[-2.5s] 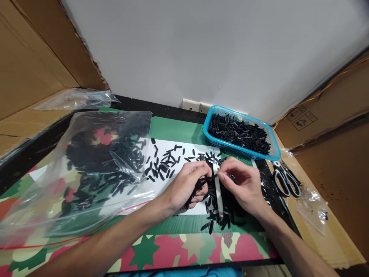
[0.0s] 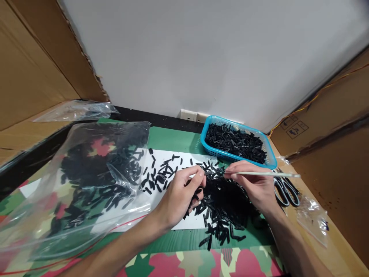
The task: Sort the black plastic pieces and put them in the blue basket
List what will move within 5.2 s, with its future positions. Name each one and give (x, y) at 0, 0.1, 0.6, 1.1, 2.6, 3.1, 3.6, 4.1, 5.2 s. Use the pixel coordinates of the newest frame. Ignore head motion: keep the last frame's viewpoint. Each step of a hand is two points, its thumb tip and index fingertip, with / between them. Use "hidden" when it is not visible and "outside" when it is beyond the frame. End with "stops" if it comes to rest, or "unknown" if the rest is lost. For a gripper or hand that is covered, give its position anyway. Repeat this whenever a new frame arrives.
flat white stick tool: (262, 174) (255, 167) (258, 184) (260, 186) (256, 180) (257, 180) (260, 188) (258, 195) (244, 206)
handful of black plastic pieces: (194, 195) (195, 198) (199, 199) (195, 188) (202, 201) stops
small black plastic piece: (206, 175) (208, 177) (214, 184) (211, 182) (215, 183) (215, 184) (214, 183) (211, 183) (214, 180)
left hand: (206, 168)/(202, 187) (208, 170)/(203, 189) (214, 176)/(206, 192) (211, 177)/(203, 194) (215, 178)/(206, 200) (216, 179)/(206, 201) (214, 179)/(205, 202) (211, 180)/(204, 199) (216, 179)/(206, 199)
right hand: (229, 177)/(228, 177) (230, 175)/(231, 175) (228, 184)/(231, 186) (230, 184)/(233, 187) (229, 182)/(234, 184) (228, 183)/(232, 184) (224, 186)/(228, 188) (221, 187)/(224, 196) (222, 181)/(221, 185)

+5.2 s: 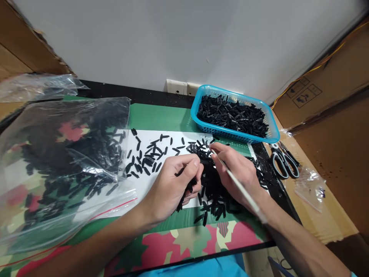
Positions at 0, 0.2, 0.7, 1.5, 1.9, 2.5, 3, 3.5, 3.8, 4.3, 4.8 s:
flat white stick tool: (239, 185) (259, 158) (262, 167) (262, 167) (263, 176) (249, 193) (263, 180) (230, 180) (224, 175) (215, 168) (205, 161)
left hand: (205, 159)/(195, 181) (202, 158)/(192, 180) (203, 160)/(194, 181) (201, 159)/(195, 181) (199, 162)/(194, 181) (199, 167)/(192, 183) (198, 158)/(196, 178) (200, 159)/(202, 177) (202, 159)/(204, 178) (208, 162)/(206, 184) (203, 156)/(204, 178)
right hand: (214, 160)/(213, 165) (222, 152)/(228, 159) (218, 165)/(227, 169) (217, 165)/(226, 170) (214, 170)/(223, 174) (208, 173)/(215, 184) (216, 159)/(224, 165) (217, 156)/(211, 160) (218, 156)/(209, 160) (214, 167)/(207, 165) (202, 182)/(201, 180)

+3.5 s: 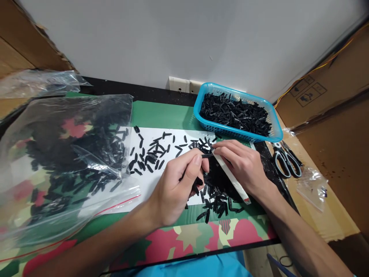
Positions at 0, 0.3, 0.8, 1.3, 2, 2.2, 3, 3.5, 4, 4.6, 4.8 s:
flat white stick tool: (232, 178) (226, 173) (217, 166) (208, 158) stops
handful of black plastic pieces: (195, 185) (196, 185) (196, 188) (193, 185) (189, 188) (189, 189) (189, 187) (189, 186) (185, 180) (190, 184) (186, 183)
small black plastic piece: (206, 155) (207, 157) (211, 161) (210, 161) (208, 162) (209, 163) (206, 160) (206, 161) hidden hidden hidden
left hand: (203, 156)/(205, 175) (205, 157)/(207, 175) (211, 159)/(208, 181) (206, 153)/(206, 176) (209, 156)/(204, 176) (210, 157)/(205, 177) (206, 152)/(199, 176) (206, 152)/(199, 179) (202, 148)/(196, 171) (201, 152)/(197, 172) (202, 147)/(197, 170)
right hand: (219, 154)/(213, 157) (220, 154)/(211, 158) (217, 165)/(210, 162) (205, 179)/(204, 177) (214, 158)/(214, 163) (214, 158)/(213, 163) (211, 163)/(211, 167) (214, 162)/(212, 169) (245, 130)/(248, 122) (201, 177)/(193, 177) (207, 169)/(202, 170)

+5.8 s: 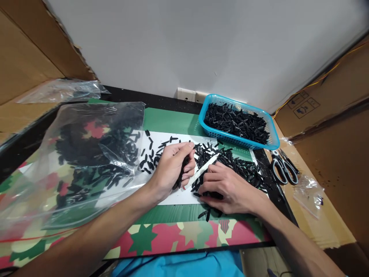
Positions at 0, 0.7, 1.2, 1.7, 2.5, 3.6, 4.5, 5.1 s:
handful of black plastic pieces: (182, 171) (185, 175) (192, 183) (193, 170) (195, 171) (191, 183) (178, 166) (178, 170)
left hand: (198, 142)/(191, 158) (204, 145)/(195, 165) (212, 157)/(202, 174) (210, 159)/(201, 177) (211, 159)/(202, 178) (211, 154)/(199, 172) (188, 139)/(183, 154) (191, 139)/(186, 154)
right hand: (200, 199)/(201, 197) (211, 171)/(209, 172) (212, 174)/(213, 170) (211, 174)/(212, 159) (213, 170)/(215, 160) (213, 168)/(211, 165) (218, 156)/(215, 156) (213, 161)/(210, 160)

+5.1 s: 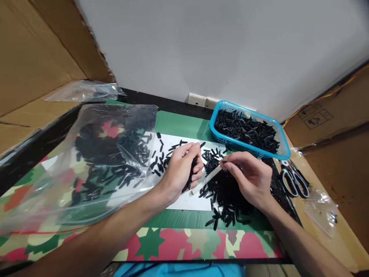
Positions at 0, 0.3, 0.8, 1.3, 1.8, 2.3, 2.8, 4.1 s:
handful of black plastic pieces: (191, 172) (202, 179) (206, 179) (207, 180) (208, 181) (206, 177) stops
left hand: (205, 142)/(198, 157) (215, 150)/(208, 166) (218, 157)/(210, 171) (218, 157)/(211, 174) (220, 158)/(213, 175) (220, 159)/(213, 176) (221, 159)/(213, 174) (217, 157)/(210, 172)
right hand: (225, 166)/(223, 165) (220, 167)/(222, 163) (222, 169)/(225, 167) (220, 169)/(222, 167) (221, 168)/(221, 168) (224, 170)/(220, 170) (222, 171)/(222, 166) (222, 169)/(229, 158)

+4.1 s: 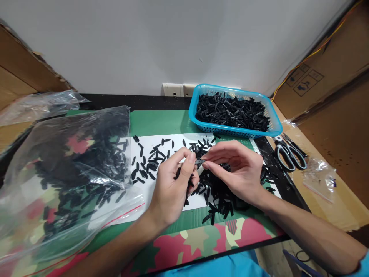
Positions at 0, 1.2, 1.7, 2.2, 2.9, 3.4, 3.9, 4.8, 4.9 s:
handful of black plastic pieces: (186, 179) (186, 178) (185, 175) (183, 179) (189, 185) (189, 184) (188, 184) stops
right hand: (205, 166)/(209, 153) (207, 165)/(207, 158) (209, 164)/(205, 165) (226, 138)/(223, 135) (210, 160)/(209, 165) (207, 158)/(207, 163) (207, 160)/(204, 161) (197, 183)/(187, 183) (200, 176)/(193, 178)

